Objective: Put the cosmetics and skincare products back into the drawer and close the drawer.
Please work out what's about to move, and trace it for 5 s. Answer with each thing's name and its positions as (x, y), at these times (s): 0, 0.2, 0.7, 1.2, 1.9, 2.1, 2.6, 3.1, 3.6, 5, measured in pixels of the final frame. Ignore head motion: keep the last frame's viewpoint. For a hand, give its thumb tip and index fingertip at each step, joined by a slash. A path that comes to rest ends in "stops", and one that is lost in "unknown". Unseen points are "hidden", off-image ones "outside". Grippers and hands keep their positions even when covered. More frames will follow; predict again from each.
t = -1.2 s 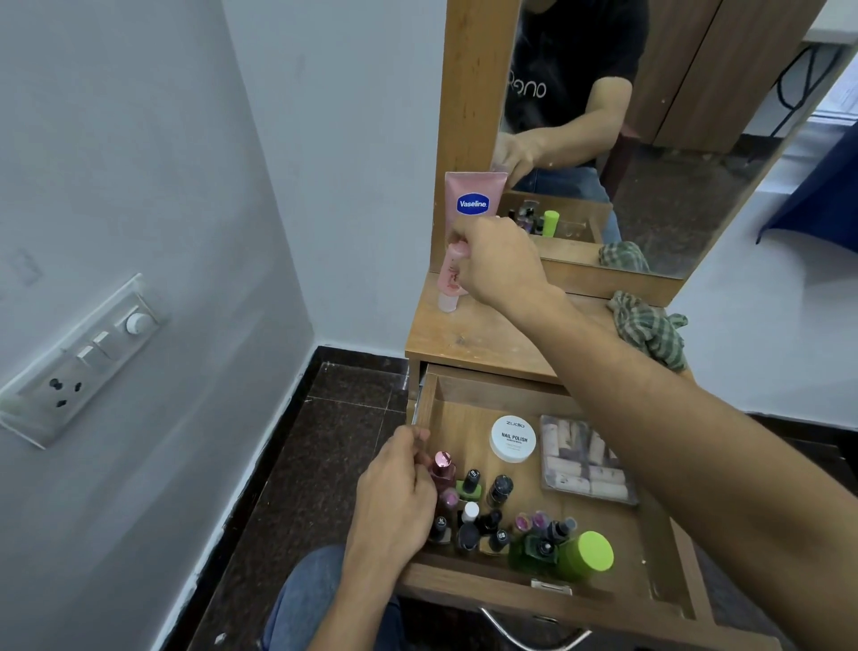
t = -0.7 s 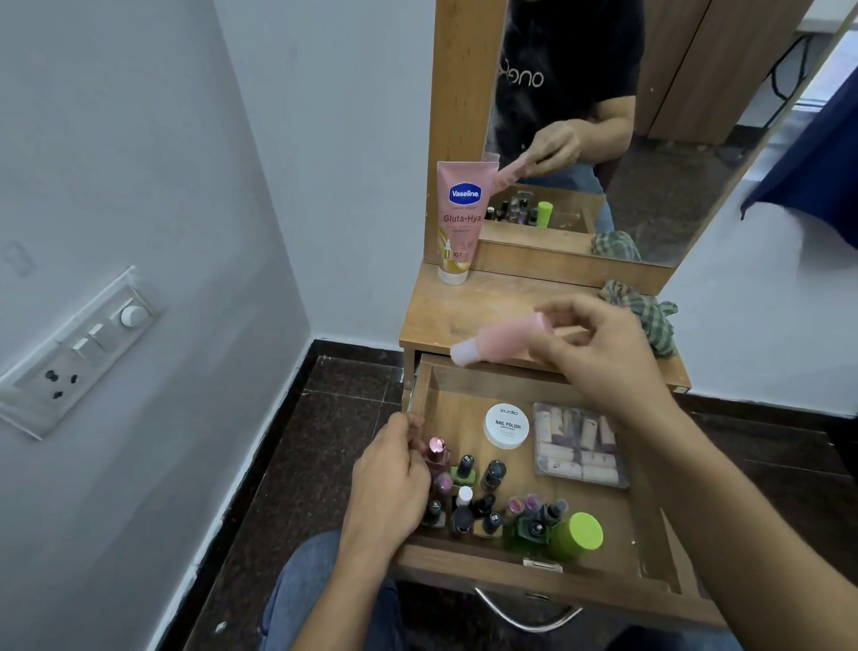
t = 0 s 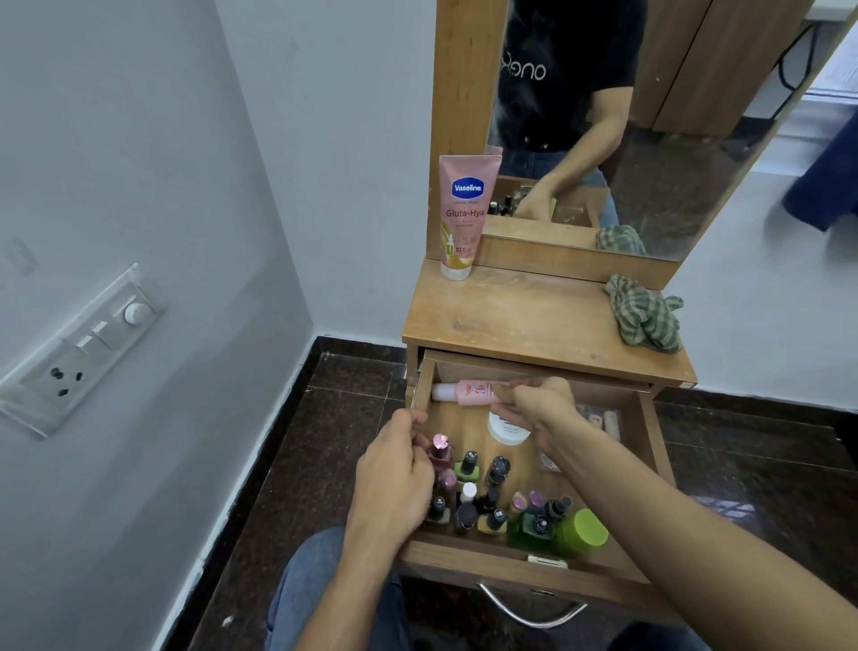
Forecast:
pink Vaseline lotion tube: (464, 215) (464, 215) (464, 215) (456, 211) (514, 246) (546, 322) (508, 413) (499, 420) (500, 421) (507, 422)
left hand: (414, 445)/(429, 410) (414, 444)/(428, 411) (414, 446)/(430, 412) (414, 445)/(431, 414) (414, 445)/(429, 415) (416, 443)/(430, 411) (423, 444)/(435, 416) (426, 445)/(440, 420) (426, 445)/(440, 420) (493, 530)/(523, 535)
right hand: (492, 396)/(507, 395) (493, 394)/(509, 392) (511, 399)/(521, 391) (471, 198)/(470, 139) (559, 215)/(566, 216) (601, 313)/(600, 315) (553, 419)/(553, 420) (540, 425)/(550, 424) (536, 420)/(547, 419) (610, 516)/(596, 525)

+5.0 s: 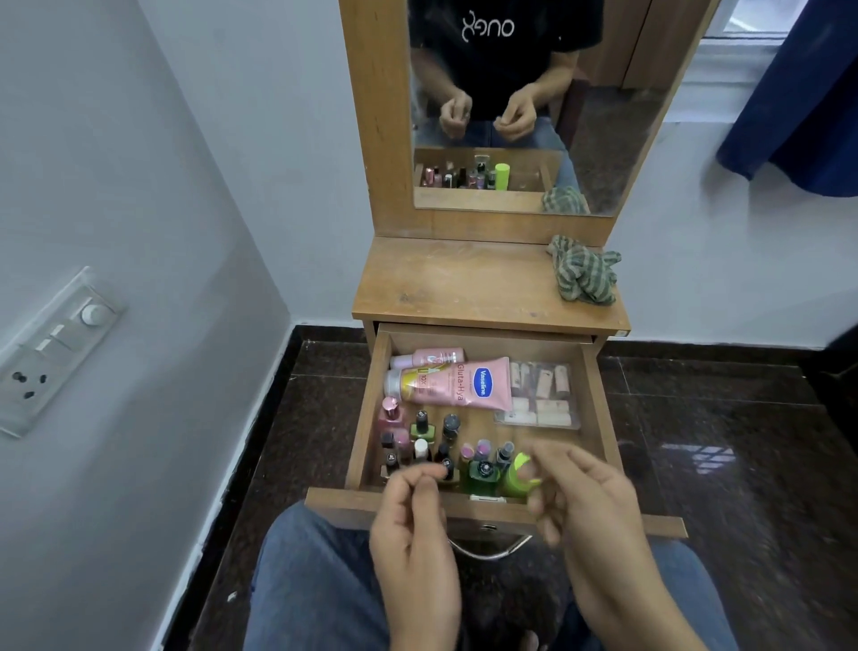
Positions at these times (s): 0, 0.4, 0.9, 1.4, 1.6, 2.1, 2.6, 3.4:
wooden drawer with metal handle: (487, 440) (487, 440) (487, 436) (487, 409) (487, 398) (486, 377) (484, 359) (482, 351)
left hand: (427, 476)/(451, 477) (436, 545)/(456, 566) (449, 520)/(468, 533) (447, 475)/(470, 489) (449, 452)/(468, 464) (450, 404)/(468, 417) (453, 369)/(468, 380) (453, 345)/(459, 365)
right hand: (531, 453)/(519, 462) (516, 564)/(506, 577) (515, 534)/(495, 544) (512, 480)/(495, 490) (512, 455)/(495, 463) (511, 408)/(495, 415) (508, 371)/(495, 379) (504, 361)/(498, 374)

